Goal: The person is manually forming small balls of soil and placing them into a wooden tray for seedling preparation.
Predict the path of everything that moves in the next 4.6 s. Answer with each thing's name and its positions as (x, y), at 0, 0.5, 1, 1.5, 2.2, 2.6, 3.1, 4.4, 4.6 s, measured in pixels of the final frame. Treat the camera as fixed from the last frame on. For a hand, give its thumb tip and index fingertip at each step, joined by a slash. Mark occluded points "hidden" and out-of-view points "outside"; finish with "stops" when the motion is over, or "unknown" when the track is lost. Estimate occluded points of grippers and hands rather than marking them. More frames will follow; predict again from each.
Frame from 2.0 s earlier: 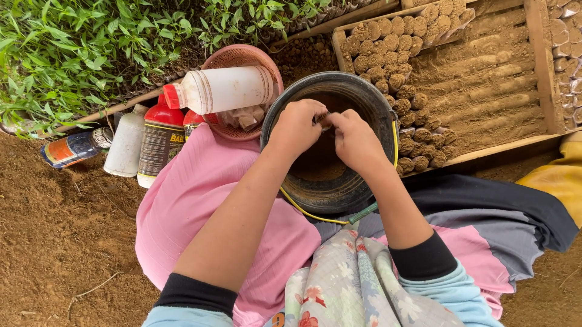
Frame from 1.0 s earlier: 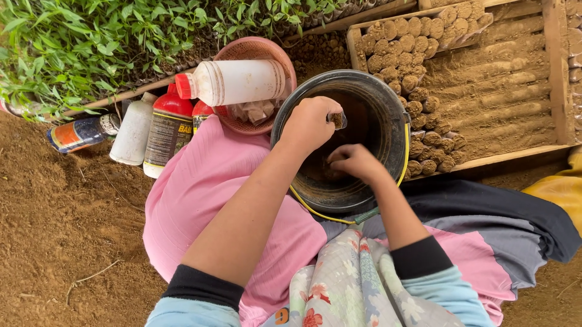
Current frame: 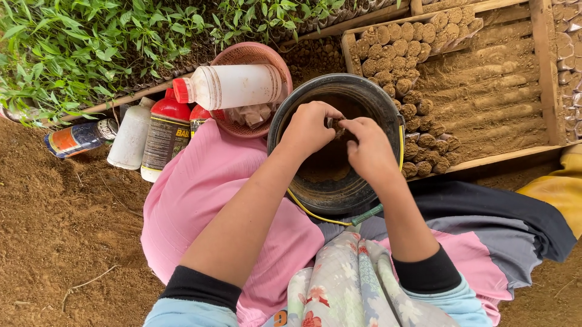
left hand: (330, 133)/(340, 116) (329, 123)/(343, 107) (342, 136)/(356, 111) (345, 129)/(358, 115) (341, 133)/(350, 110) (336, 132)/(350, 107) (336, 130)/(351, 103) (338, 134)/(357, 92) (340, 129)/(358, 89)
right hand: (350, 144)/(341, 124) (351, 138)/(350, 127) (370, 130)/(355, 119) (323, 167)/(317, 159) (333, 176)/(328, 174) (362, 140)/(358, 126) (353, 130)/(341, 109) (385, 127)/(355, 120) (382, 136)/(364, 131)

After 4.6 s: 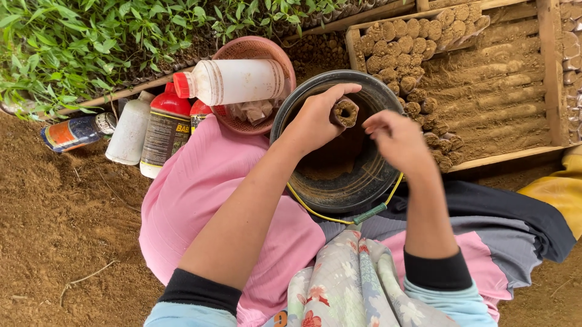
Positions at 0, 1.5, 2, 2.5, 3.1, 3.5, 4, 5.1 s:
small soil-filled plastic seedling bag: (345, 113) (343, 120) (342, 119) (345, 120) (343, 120) (342, 122) (342, 123) (365, 136)
left hand: (341, 124)/(360, 84) (336, 127)/(354, 89) (334, 128)/(353, 91) (336, 129)/(356, 92) (334, 130)/(354, 94) (334, 126)/(353, 94) (337, 130)/(353, 93) (347, 151)/(374, 103)
right hand: (384, 132)/(365, 127) (360, 128)/(351, 110) (373, 137)/(346, 122) (380, 136)/(366, 125) (332, 175)/(325, 177) (372, 134)/(363, 124) (367, 124)/(346, 108) (363, 160)/(372, 111)

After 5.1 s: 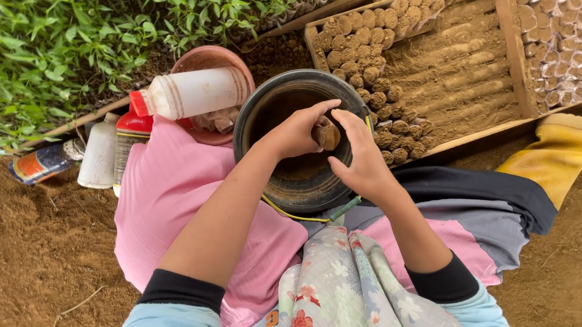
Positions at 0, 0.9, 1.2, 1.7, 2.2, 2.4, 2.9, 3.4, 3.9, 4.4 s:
small soil-filled plastic seedling bag: (326, 135) (409, 98) (424, 77) (411, 86) (419, 89) stops
small soil-filled plastic seedling bag: hidden hidden hidden hidden hidden hidden hidden (317, 132) (318, 129) (315, 120)
left hand: (318, 151)/(338, 102) (312, 155)/(319, 128) (310, 153)/(307, 135) (304, 152)/(300, 140) (298, 151)/(295, 142) (285, 131)/(278, 125) (276, 129)/(284, 116) (305, 134)/(314, 114) (304, 122)/(306, 96) (303, 121)/(304, 106)
right hand: (332, 158)/(333, 110) (384, 124)/(382, 101) (401, 101)/(403, 83) (408, 107)/(391, 89) (413, 104)/(405, 85) (408, 107)/(403, 87) (323, 166)/(312, 152) (332, 137)/(324, 130) (334, 129)/(330, 122) (316, 124)/(331, 110)

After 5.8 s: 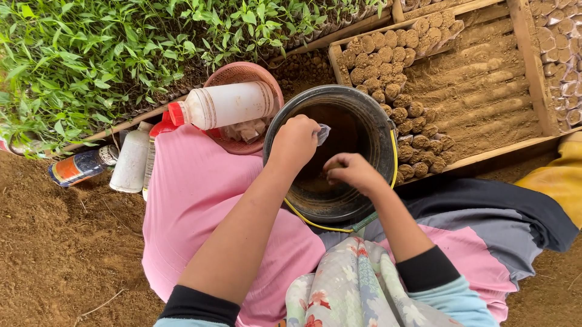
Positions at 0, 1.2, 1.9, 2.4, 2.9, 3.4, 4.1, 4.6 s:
small soil-filled plastic seedling bag: (322, 134) (319, 136) (320, 136) (321, 137) (325, 139) (327, 142) (332, 139) (332, 143)
left hand: (311, 133)/(317, 128) (315, 144)/(318, 130) (315, 142)/(320, 125) (313, 138)/(322, 124) (316, 141)/(325, 128) (317, 144)/(325, 129) (315, 138)/(327, 115) (331, 155)/(341, 135)
right hand: (331, 175)/(325, 167) (335, 138)/(333, 127) (347, 145)/(341, 137) (310, 185)/(304, 179) (339, 147)/(336, 128) (344, 149)/(330, 133) (338, 149)/(336, 145) (366, 139)/(355, 129)

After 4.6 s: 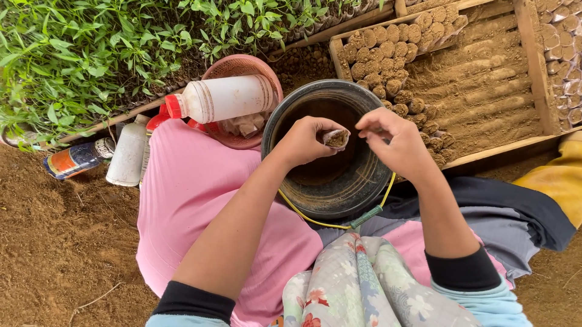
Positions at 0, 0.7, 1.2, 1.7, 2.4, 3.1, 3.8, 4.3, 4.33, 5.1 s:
small soil-filled plastic seedling bag: (336, 139) (334, 129) (332, 132) (335, 132) (334, 133) (335, 128) (331, 131) (333, 125) (333, 123) (330, 127)
left hand: (334, 151)/(344, 131) (335, 144)/(338, 123) (329, 139)/(337, 125) (328, 139)/(333, 127) (327, 143)/(336, 126) (330, 140)/(335, 123) (329, 143)/(336, 125) (334, 136)/(340, 116) (333, 136)/(340, 115) (334, 141)/(336, 121)
right hand: (370, 135)/(359, 125) (309, 182)/(304, 178) (345, 138)/(352, 122) (359, 130)/(349, 121) (343, 137)/(346, 118) (368, 138)/(341, 122) (358, 145)/(333, 133) (364, 135)/(351, 132) (355, 142)/(344, 139) (342, 165)/(337, 160)

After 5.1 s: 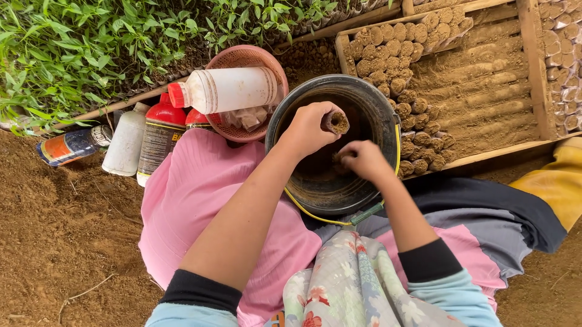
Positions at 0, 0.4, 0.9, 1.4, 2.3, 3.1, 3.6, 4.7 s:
right hand: (345, 162)/(339, 157) (358, 131)/(347, 118) (369, 127)/(345, 117) (366, 143)/(339, 126) (318, 176)/(313, 174) (370, 123)/(341, 107) (367, 125)/(353, 114) (317, 176)/(314, 178)

